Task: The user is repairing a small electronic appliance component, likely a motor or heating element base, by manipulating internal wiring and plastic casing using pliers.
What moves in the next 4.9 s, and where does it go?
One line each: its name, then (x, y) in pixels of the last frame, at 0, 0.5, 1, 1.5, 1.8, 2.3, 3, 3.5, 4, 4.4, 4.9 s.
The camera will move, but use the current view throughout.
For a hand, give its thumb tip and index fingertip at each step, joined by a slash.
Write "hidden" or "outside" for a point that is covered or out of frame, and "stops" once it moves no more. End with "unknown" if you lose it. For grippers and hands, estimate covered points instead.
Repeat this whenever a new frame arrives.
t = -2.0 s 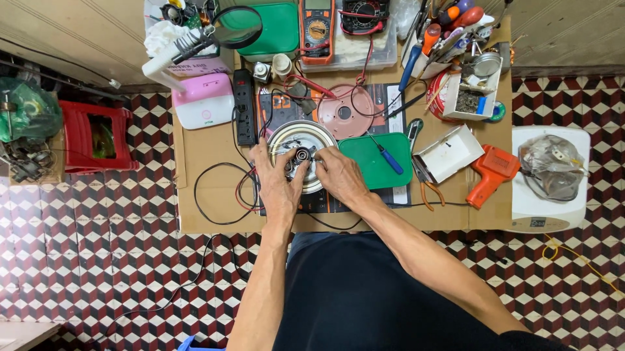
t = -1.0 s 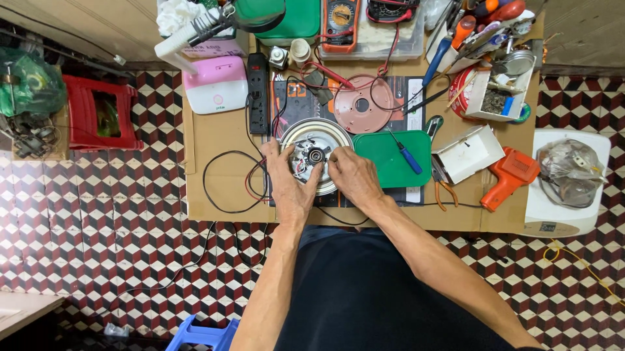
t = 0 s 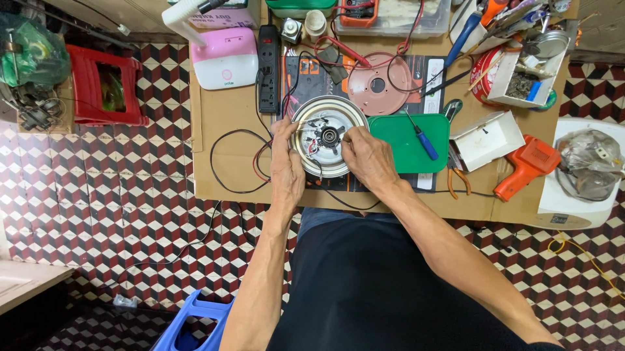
upturned electric kettle with open metal base: (329, 136) (329, 137) (334, 143) (342, 140) (347, 143) (347, 142) (343, 138) (340, 140) (326, 145) stops
left hand: (289, 153)/(294, 125) (299, 147)/(303, 130) (342, 155)/(327, 138) (348, 149)/(331, 133) (352, 150)/(334, 135) (352, 150)/(333, 136) (349, 148)/(331, 133) (342, 150)/(323, 133) (329, 157)/(315, 141) (331, 165)/(318, 145) (331, 163)/(321, 145)
right hand: (344, 143)/(349, 139) (344, 143)/(349, 140) (351, 151)/(354, 146) (494, 144)/(490, 137) (463, 138)/(459, 131) (457, 136)/(464, 134) (473, 141)/(472, 141) (464, 133)/(466, 133) (376, 140)/(378, 133) (326, 134)/(325, 127) (326, 136)/(323, 128)

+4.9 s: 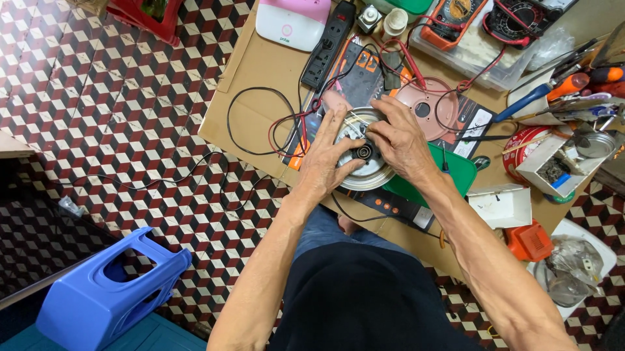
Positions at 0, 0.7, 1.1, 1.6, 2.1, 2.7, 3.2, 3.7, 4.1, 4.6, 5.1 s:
right hand: (370, 138)/(371, 129) (371, 143)/(368, 133) (371, 146)/(367, 134) (366, 142)/(370, 117) (371, 141)/(376, 128) (389, 136)/(388, 127) (373, 149)/(375, 134) (372, 147)/(372, 136) stops

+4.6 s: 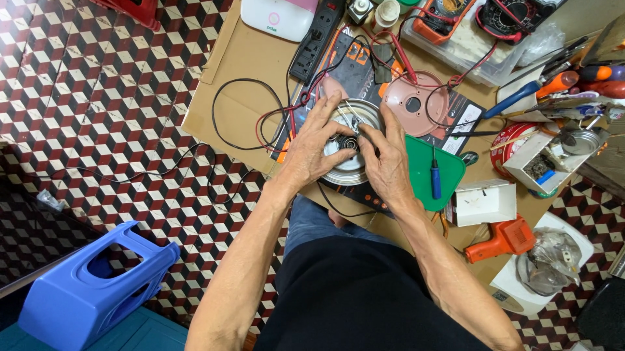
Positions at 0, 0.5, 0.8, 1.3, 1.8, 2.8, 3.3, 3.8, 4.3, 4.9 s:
left hand: (352, 155)/(348, 134) (351, 150)/(348, 128) (351, 153)/(347, 125) (352, 151)/(349, 125) (351, 151)/(348, 123) (350, 150)/(348, 123) (350, 151)/(348, 124) (350, 151)/(348, 123) (353, 155)/(351, 115) (335, 148)/(287, 126)
right hand: (361, 140)/(363, 127) (360, 138)/(363, 127) (360, 135)/(361, 122) (360, 134)/(361, 122) (361, 134)/(361, 120) (359, 136)/(362, 123) (359, 135)/(361, 125) (360, 135)/(362, 122) (355, 138)/(360, 128) (355, 164)/(372, 146)

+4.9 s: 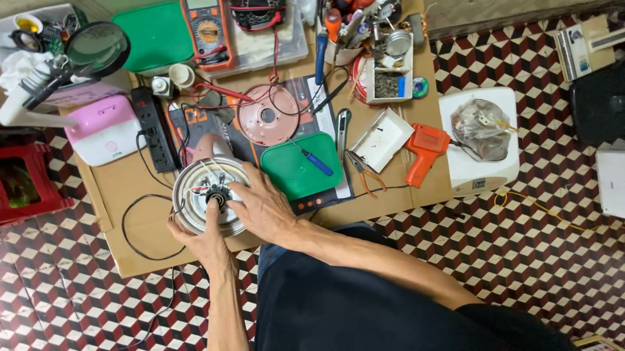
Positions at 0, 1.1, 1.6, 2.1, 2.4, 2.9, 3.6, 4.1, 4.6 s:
upturned electric kettle with open metal base: (214, 195) (227, 190) (231, 185) (229, 188) (224, 191) (217, 193) stops
left hand: (212, 204)/(172, 215) (225, 191)/(190, 195) (225, 190)/(192, 188) (228, 190)/(189, 178) (223, 194)/(186, 178) (219, 194)/(179, 177) (222, 195)/(207, 183) (220, 195)/(211, 181) (217, 197)/(210, 177)
right hand: (231, 206)/(231, 183) (387, 132)/(385, 127) (390, 120)/(391, 122) (289, 169)/(288, 167) (229, 170)/(232, 168) (234, 168)/(236, 167) (235, 171)/(234, 171) (231, 173)/(232, 173) (222, 182)/(225, 176)

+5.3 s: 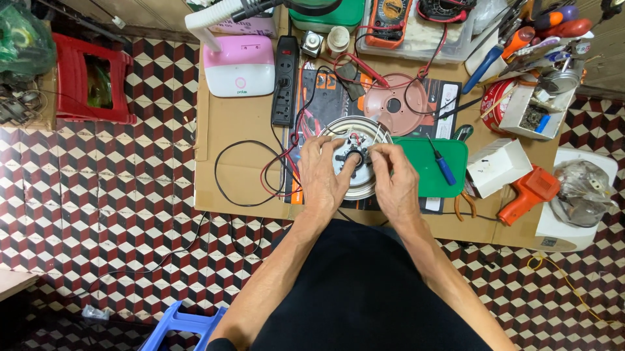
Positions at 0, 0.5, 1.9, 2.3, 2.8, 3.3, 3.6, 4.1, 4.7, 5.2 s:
upturned electric kettle with open metal base: (354, 157) (357, 157) (360, 158) (363, 161) (361, 160) (361, 156) (360, 147) (363, 146) (359, 148) (355, 156)
left hand: (356, 160)/(340, 142) (340, 162)/(334, 132) (336, 158)/(335, 147) (341, 158)/(337, 147) (339, 155)/(337, 146) (337, 153)/(334, 144) (334, 153)/(324, 148) (332, 143)/(323, 119) (337, 159)/(325, 116) (347, 184)/(310, 141)
right hand: (375, 154)/(375, 150) (363, 164)/(362, 158) (363, 163)/(363, 158) (361, 163)/(362, 158) (347, 162)/(351, 160) (347, 157)/(352, 156) (344, 157)/(346, 153) (351, 168)/(352, 163) (358, 171)/(358, 164) (364, 175)/(362, 175)

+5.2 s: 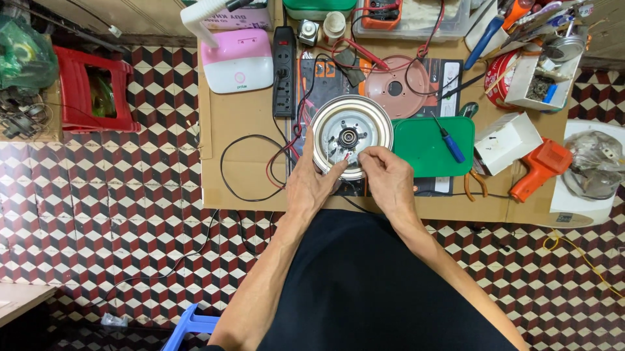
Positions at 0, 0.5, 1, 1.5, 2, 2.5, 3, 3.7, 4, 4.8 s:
upturned electric kettle with open metal base: (352, 137) (350, 137) (353, 135) (353, 132) (353, 130) (356, 129) (358, 126) (348, 126) (349, 127) (354, 133)
left hand: (345, 166)/(305, 126) (348, 166)/(304, 130) (353, 164)/(306, 132) (352, 160)/(307, 127) (351, 158)/(307, 121) (353, 157)/(309, 120) (356, 153)/(311, 119) (340, 152)/(307, 105) (341, 153)/(306, 106) (344, 155)/(327, 121)
right hand: (362, 156)/(361, 156) (360, 152)/(355, 153) (359, 150)/(360, 153) (359, 148)/(361, 153) (360, 143)/(357, 151) (363, 141)/(358, 148) (373, 152)/(373, 141) (348, 173)/(352, 142) (348, 174)/(349, 141) (353, 178)/(351, 147)

